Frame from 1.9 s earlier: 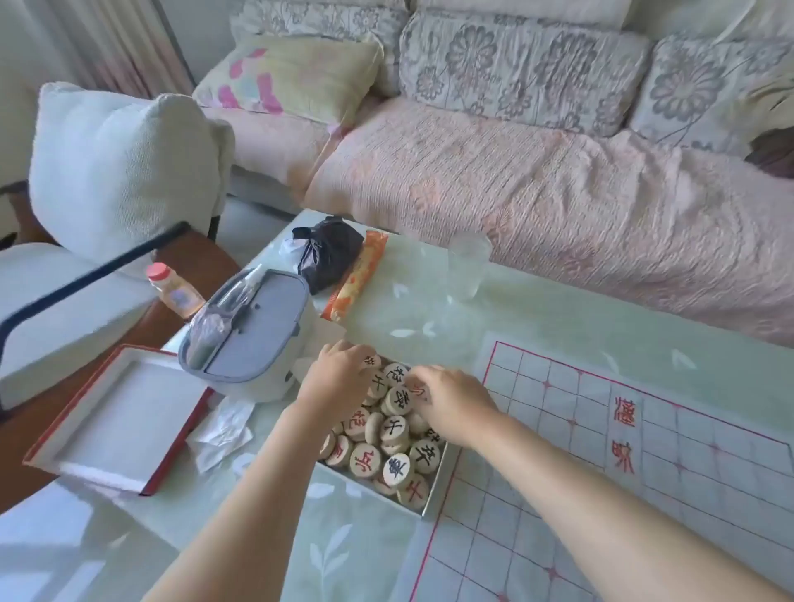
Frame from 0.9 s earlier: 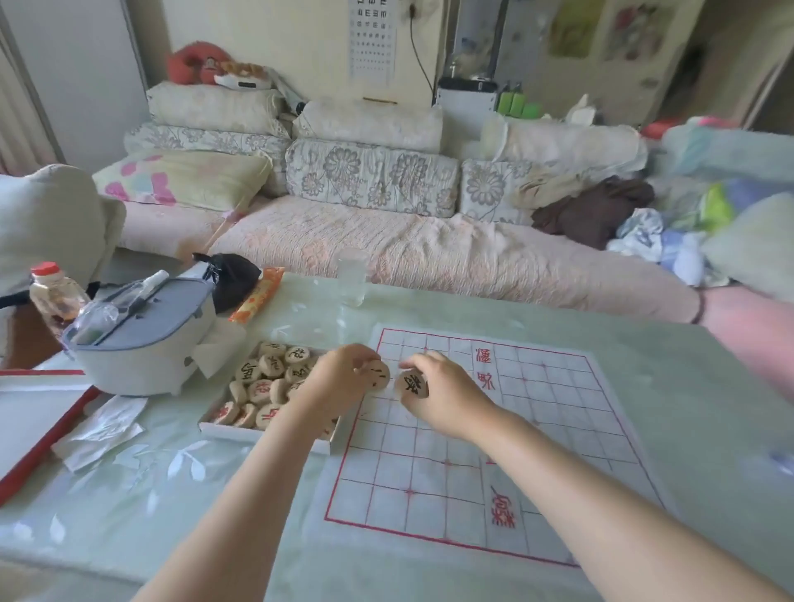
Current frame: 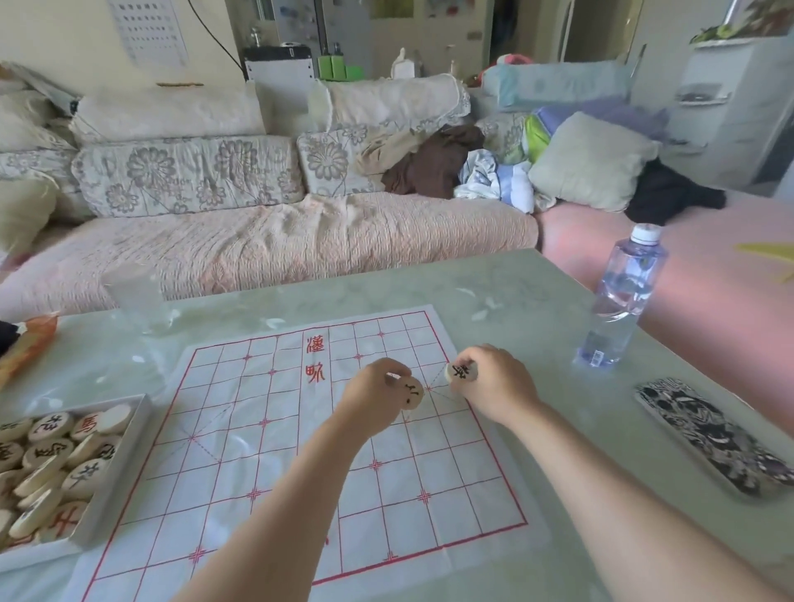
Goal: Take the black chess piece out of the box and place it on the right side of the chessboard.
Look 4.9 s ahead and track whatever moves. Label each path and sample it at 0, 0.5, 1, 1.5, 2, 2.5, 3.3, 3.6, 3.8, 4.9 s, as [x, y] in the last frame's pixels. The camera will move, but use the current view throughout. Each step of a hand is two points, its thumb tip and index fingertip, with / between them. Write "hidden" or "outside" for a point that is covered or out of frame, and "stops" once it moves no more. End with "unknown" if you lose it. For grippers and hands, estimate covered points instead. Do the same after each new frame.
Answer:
black advisor chess piece: [409, 392] [446, 387] [481, 404] [477, 403] stops
black soldier chess piece: hidden hidden hidden hidden hidden hidden [146, 439] [273, 434] [347, 425] hidden
black chariot chess piece: hidden hidden hidden hidden hidden hidden [44, 473] [175, 457] [245, 458] [378, 451]
left hand: [395, 384]/[412, 373] [442, 374]/[434, 376] [439, 414]/[439, 393] [410, 409]/[410, 387] [170, 441]/[180, 414] outside/[10, 471] [54, 475]/[41, 446] [180, 468]/[183, 425] [245, 468]/[250, 427] [389, 475]/[363, 435]
right hand: [451, 375]/[456, 373] [446, 403]/[446, 383] [472, 407]/[486, 401] [442, 396]/[442, 386] [202, 455]/[200, 441] [65, 484]/[52, 460] [94, 465]/[107, 430] [232, 453]/[252, 419] [320, 449]/[324, 421] [389, 444]/[386, 432]

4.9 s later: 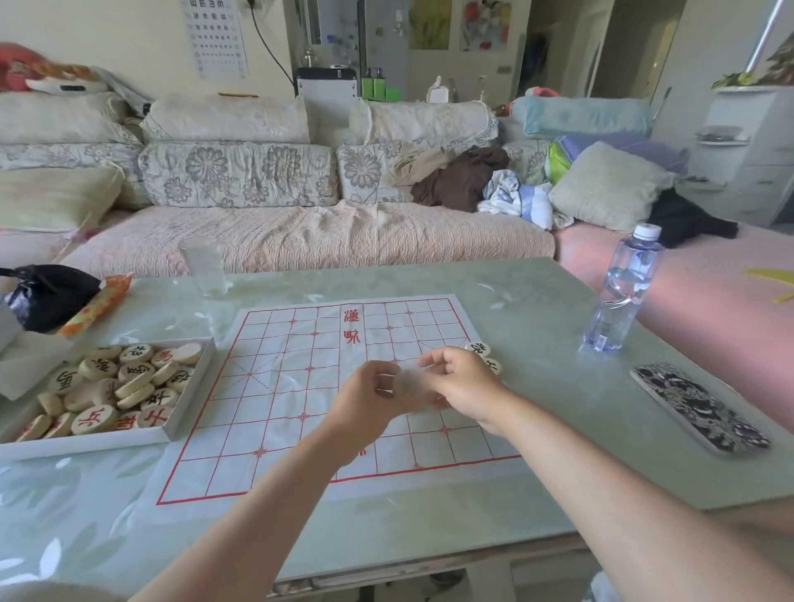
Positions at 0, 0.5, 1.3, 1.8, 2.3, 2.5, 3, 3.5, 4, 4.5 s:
black chariot chess piece: [411, 384] [430, 339] [445, 297] stops
black soldier chess piece: hidden [160, 399] [160, 399] [160, 399] [160, 399] [160, 399] [160, 399] [186, 384] [211, 369] [235, 355]
black advisor chess piece: hidden hidden hidden hidden hidden hidden [74, 363] [65, 375] [74, 378] [146, 358]
left hand: [420, 398]/[399, 369] [415, 337]/[404, 320] [388, 323]/[381, 310] [343, 314]/[337, 300] [136, 363]/[142, 341] [95, 384]/[112, 368] [97, 364]/[107, 350] [79, 368]/[96, 353] [98, 373]/[106, 357] [160, 350]/[180, 336]
right hand: [420, 378]/[418, 368] [420, 342]/[427, 334] [439, 293]/[446, 294] [374, 297]/[374, 299] [185, 346]/[186, 341] [132, 371]/[137, 358] [98, 374]/[100, 353] [141, 391]/[143, 388] [136, 395]/[150, 388] [232, 346]/[229, 338]

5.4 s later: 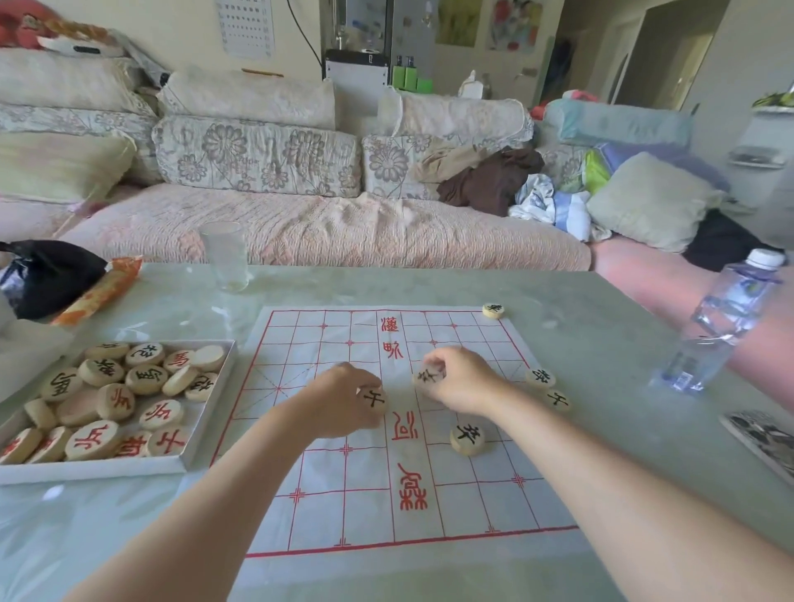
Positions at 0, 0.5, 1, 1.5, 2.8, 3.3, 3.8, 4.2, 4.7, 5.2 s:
black soldier chess piece: [428, 376] [450, 377] stops
black advisor chess piece: [372, 398] [395, 380] [427, 368] [485, 345] [523, 355] stops
black horse chess piece: [146, 377] [146, 377] [146, 377] [146, 377] [146, 377] hidden hidden hidden [150, 374] [160, 361]
black cannon chess piece: [202, 385] [202, 385] [202, 385] [202, 385] [202, 385] [197, 386] [191, 388] [145, 358] [82, 375] [110, 361]
left hand: [377, 412]/[381, 382] [399, 400]/[399, 363] [438, 379]/[430, 350] [456, 344]/[454, 334] [323, 369]/[327, 356] [161, 392]/[177, 360] [145, 394]/[157, 398] [121, 354]/[138, 328] [53, 382]/[86, 350] [120, 367]/[106, 342]
right hand: [417, 381]/[424, 359] [441, 381]/[448, 371] [434, 373]/[436, 359] [478, 351]/[486, 332] [360, 357]/[353, 358] [188, 391]/[177, 383] [184, 398]/[180, 380] [127, 376]/[136, 341] [152, 389]/[141, 372] [144, 374]/[148, 355]

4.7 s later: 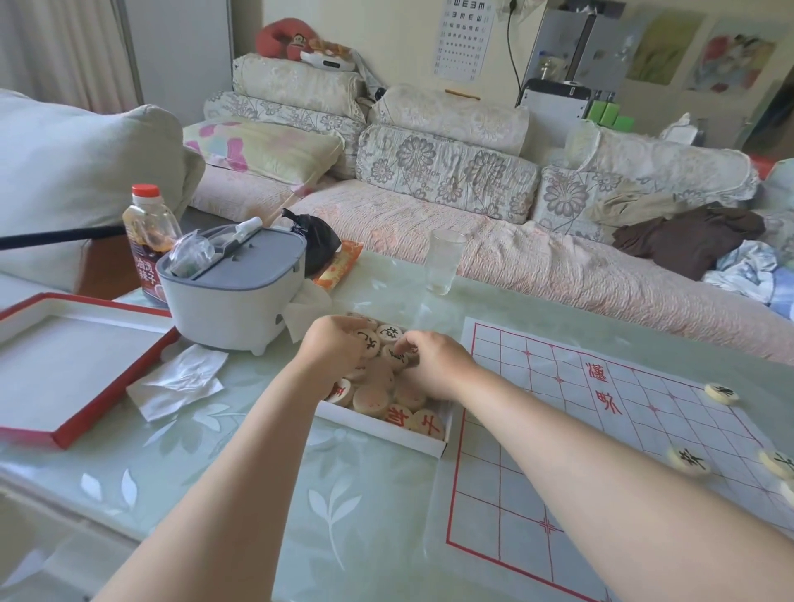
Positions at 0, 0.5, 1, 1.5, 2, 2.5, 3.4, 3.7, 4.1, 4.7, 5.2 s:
black horse chess piece: [399, 355] [418, 347] [612, 390] [754, 416] hidden hidden [739, 413] stops
black cannon chess piece: [366, 341] [390, 337] [559, 396] [668, 402] [674, 391] [693, 387] [681, 392] stops
left hand: [352, 342]/[373, 322] [406, 346]/[388, 319] [578, 408]/[567, 375] [686, 420]/[685, 390] [693, 400]/[699, 381] [679, 383]/[673, 374] [643, 387]/[628, 367] [564, 372]/[555, 356] [404, 358]/[415, 343] [347, 347]/[358, 318] [363, 315]/[359, 298]
right hand: [405, 370]/[395, 351] [410, 356]/[413, 340] [603, 392]/[610, 387] [756, 419]/[761, 413] [744, 406]/[735, 399] [693, 396]/[709, 388] [677, 389]/[672, 382] [592, 385]/[582, 376] [450, 367]/[439, 357] [388, 344]/[382, 320] [373, 338]/[374, 311]

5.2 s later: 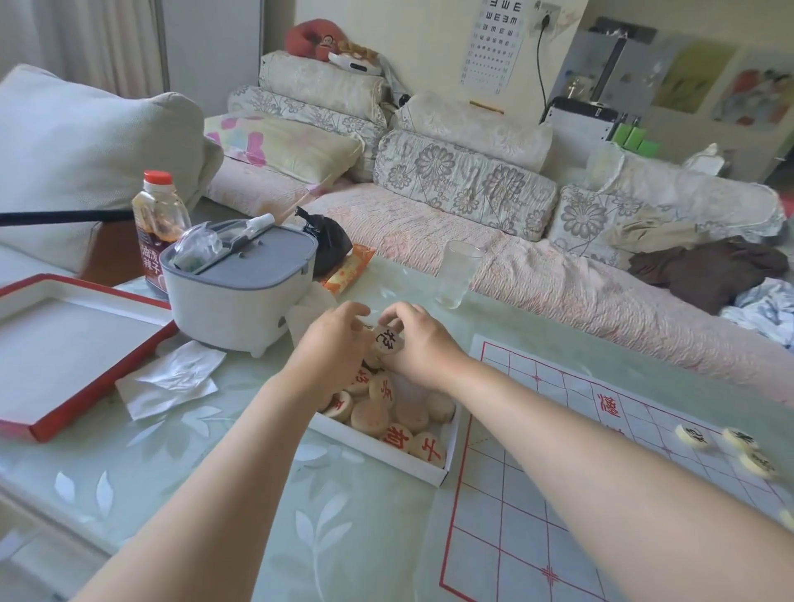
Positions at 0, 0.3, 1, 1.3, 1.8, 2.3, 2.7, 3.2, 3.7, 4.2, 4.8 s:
black elephant chess piece: hidden [383, 347] [483, 367] [609, 440] outside [787, 483] [786, 485] [784, 489] stops
black cannon chess piece: [386, 339] [356, 337] [452, 363] [578, 425] [733, 490] [702, 464] [703, 459] [762, 490] outside outside hidden
left hand: [369, 325]/[367, 307] [345, 325]/[348, 312] [445, 346]/[450, 335] [572, 405]/[578, 399] [737, 481]/[732, 470] [690, 447]/[701, 445] [693, 445]/[696, 439] [746, 477]/[731, 464] outside/[785, 601] outside [593, 510]/[596, 491]
right hand: [378, 350]/[381, 321] [367, 355]/[371, 324] [470, 362]/[480, 360] [603, 440]/[606, 432] [790, 511]/outside [780, 484]/[790, 481] outside/[780, 476] [761, 505]/[763, 484] outside outside [642, 525]/[628, 518]

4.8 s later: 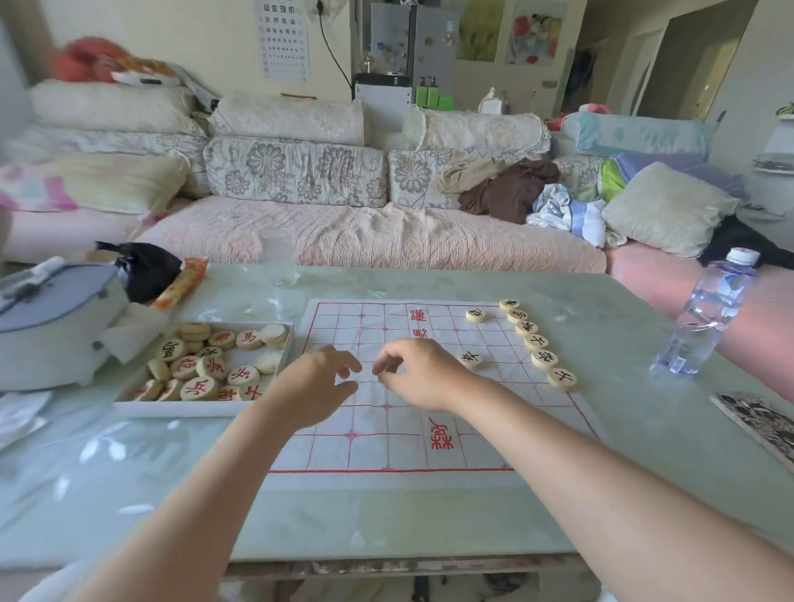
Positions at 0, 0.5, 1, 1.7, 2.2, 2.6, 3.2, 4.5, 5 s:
black elephant chess piece: [210, 353] [210, 353] [217, 349] [228, 345] [250, 347] [283, 337] [477, 359] hidden [583, 398]
black horse chess piece: [170, 349] [170, 349] [170, 349] [182, 350] [195, 352] [246, 338] [435, 364] [542, 398] [601, 426]
left hand: [356, 380]/[361, 368] [175, 363]/[188, 339] [143, 358]/[159, 335] [181, 342]/[168, 336] [173, 352]/[175, 339] [236, 330]/[242, 321] [424, 356]/[440, 351] [543, 382]/[527, 384] [549, 436]/[540, 417]
right hand: [380, 374]/[375, 375] [232, 351]/[217, 343] [226, 346]/[195, 350] [218, 354]/[210, 338] [243, 359]/[234, 333] [269, 346]/[271, 324] [464, 363]/[467, 347] [538, 411]/[547, 393] [593, 434]/[597, 421]

